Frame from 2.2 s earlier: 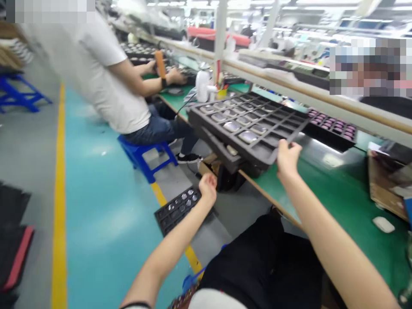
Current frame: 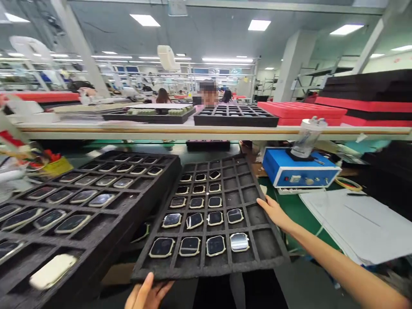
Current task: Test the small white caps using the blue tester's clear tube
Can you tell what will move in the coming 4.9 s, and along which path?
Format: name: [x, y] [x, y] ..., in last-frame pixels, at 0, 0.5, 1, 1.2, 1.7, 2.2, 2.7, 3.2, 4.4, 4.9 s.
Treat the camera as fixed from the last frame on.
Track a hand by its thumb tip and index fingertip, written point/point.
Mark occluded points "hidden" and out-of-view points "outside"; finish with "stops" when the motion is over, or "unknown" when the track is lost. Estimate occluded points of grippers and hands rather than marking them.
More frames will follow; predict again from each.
black foam compartment tray: [209, 213] [217, 201] [208, 207] [210, 210] [217, 202] stops
clear tester tube: [319, 230] [319, 230] [320, 222] [331, 236] [339, 244] [337, 242] [294, 191] [297, 200] [295, 199] [293, 199]
small white watch-case cap: [235, 215] [235, 215] [235, 215] [235, 215] [236, 212] [237, 209] [233, 192] [231, 198] [232, 195] [237, 198]
right hand: [258, 197]/[254, 195] [273, 215]/[266, 200] [324, 239]/[312, 231] [307, 256]/[305, 271] [311, 269]/[308, 279] [314, 276]/[311, 290] [251, 186]/[250, 188] [251, 189]/[251, 190] [246, 194]/[247, 194] [249, 194]/[247, 195]

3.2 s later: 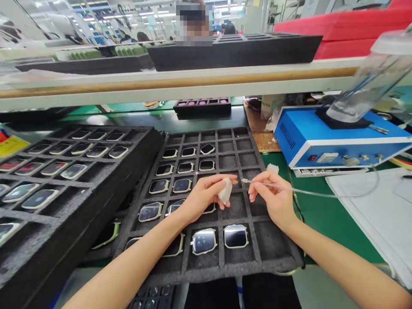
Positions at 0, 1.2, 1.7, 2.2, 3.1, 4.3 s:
clear tester tube: [328, 196] [324, 194] [322, 193] [319, 194] [322, 193] [312, 190]
small white watch-case cap: [225, 190] [227, 185] [234, 190] stops
left hand: [228, 181]/[237, 177] [224, 180]/[237, 177] [233, 190]/[240, 178] [234, 190]/[241, 179] [234, 190]/[241, 178] [238, 190]/[245, 180]
right hand: [254, 183]/[255, 185] [247, 189]/[248, 190] [250, 189]/[248, 191] [250, 190]/[247, 193] [249, 191]/[247, 192] [250, 195]/[248, 194]

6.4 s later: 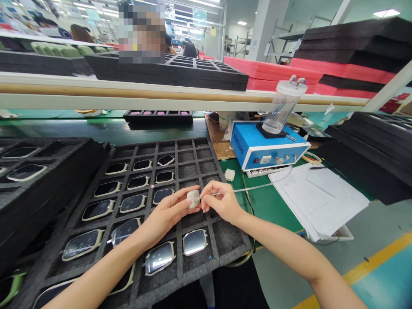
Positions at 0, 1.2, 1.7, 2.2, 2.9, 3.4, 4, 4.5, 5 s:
clear tester tube: [257, 186] [278, 198] [279, 198] [281, 198] [276, 198] [271, 195] [255, 193] [255, 193] [257, 195]
small white watch-case cap: [193, 198] [206, 175] [213, 186] stops
small white watch-case cap: [195, 241] [195, 241] [195, 241] [198, 242] [193, 221] [190, 200] [193, 196] [197, 204] [200, 199]
left hand: [193, 197]/[201, 187] [212, 183]/[211, 173] [216, 183]/[217, 185] [197, 256]/[199, 242] [198, 221]/[198, 228] [198, 201]/[199, 202] [190, 192]/[200, 195] [198, 201]/[206, 211] [195, 197]/[209, 187]
right hand: [205, 200]/[203, 199] [226, 180]/[226, 180] [226, 180]/[225, 180] [225, 180]/[225, 180] [223, 182]/[223, 182] [218, 184]/[218, 185] [205, 196]/[204, 198] [206, 196]/[204, 198] [209, 193]/[209, 194]

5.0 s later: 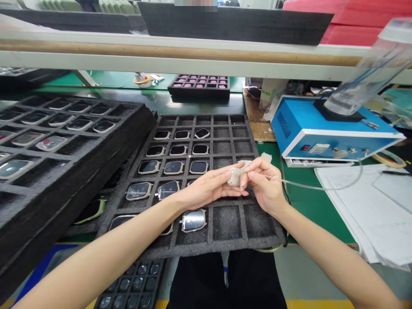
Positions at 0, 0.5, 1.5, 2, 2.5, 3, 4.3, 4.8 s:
clear tester tube: [317, 188] [310, 184] [306, 184] [301, 183] [308, 181] [316, 185] stops
small white watch-case cap: [236, 177] [219, 163] [229, 172] [229, 172] [230, 171] [229, 173] [225, 176] [225, 176]
left hand: [232, 173]/[247, 167] [216, 160]/[222, 153] [230, 175]/[234, 163] [230, 176]/[234, 163] [231, 177]/[234, 163] stops
right hand: [249, 173]/[249, 173] [238, 186]/[238, 188] [242, 179]/[242, 179] [242, 178]/[242, 179] [242, 179]/[242, 180] [240, 181]/[241, 181] stops

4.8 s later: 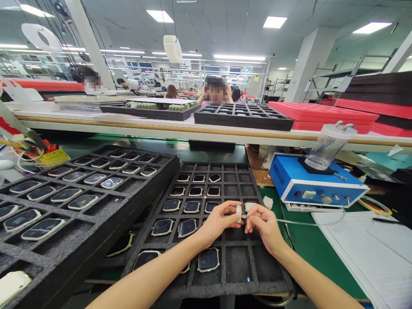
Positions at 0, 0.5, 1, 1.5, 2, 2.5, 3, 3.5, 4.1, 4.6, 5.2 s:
clear tester tube: [306, 224] [305, 224] [305, 223] [305, 223] [305, 222] [304, 221] [304, 222] [306, 226] [328, 238] [332, 241] [327, 241]
small white watch-case cap: [239, 213] [239, 213] [239, 213] [239, 212] [242, 212] [241, 212] [241, 212] [239, 210] [254, 214] [257, 222] [262, 233]
small white watch-case cap: [208, 259] [208, 259] [208, 259] [208, 259] [208, 259] [208, 259] [208, 259] [208, 259] [208, 259] [208, 259] [213, 250]
left hand: [241, 216]/[243, 206] [242, 216]/[244, 206] [242, 216]/[244, 206] [242, 216]/[244, 206] [244, 213]/[245, 205] [242, 213]/[244, 205] [242, 213]/[243, 205] [240, 210]/[243, 203] [255, 218]/[255, 212] unknown
right hand: [248, 218]/[249, 219] [249, 218]/[250, 219] [249, 219]/[250, 219] [249, 218]/[250, 218] [250, 217]/[250, 217] [250, 217]/[251, 217] [250, 218]/[250, 217] [255, 216]/[256, 216] [269, 204]/[271, 205] [268, 206]/[271, 205] [265, 209]/[267, 209]

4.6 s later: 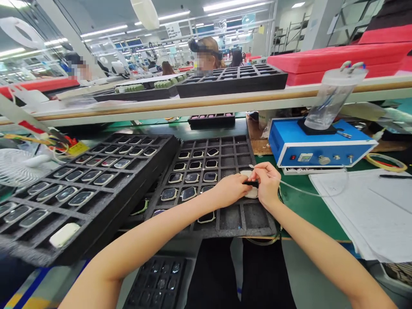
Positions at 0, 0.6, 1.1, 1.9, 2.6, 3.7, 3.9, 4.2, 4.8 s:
clear tester tube: [312, 195] [306, 195] [288, 183] [275, 180] [270, 180] [269, 179] [277, 178] [283, 179] [285, 180]
small white watch-case cap: [244, 185] [247, 193] hidden hidden hidden hidden hidden hidden hidden
small white watch-case cap: [206, 216] [207, 208] [226, 180] [229, 184] stops
right hand: [255, 171]/[257, 169] [252, 173]/[253, 173] [238, 182]/[239, 183] stops

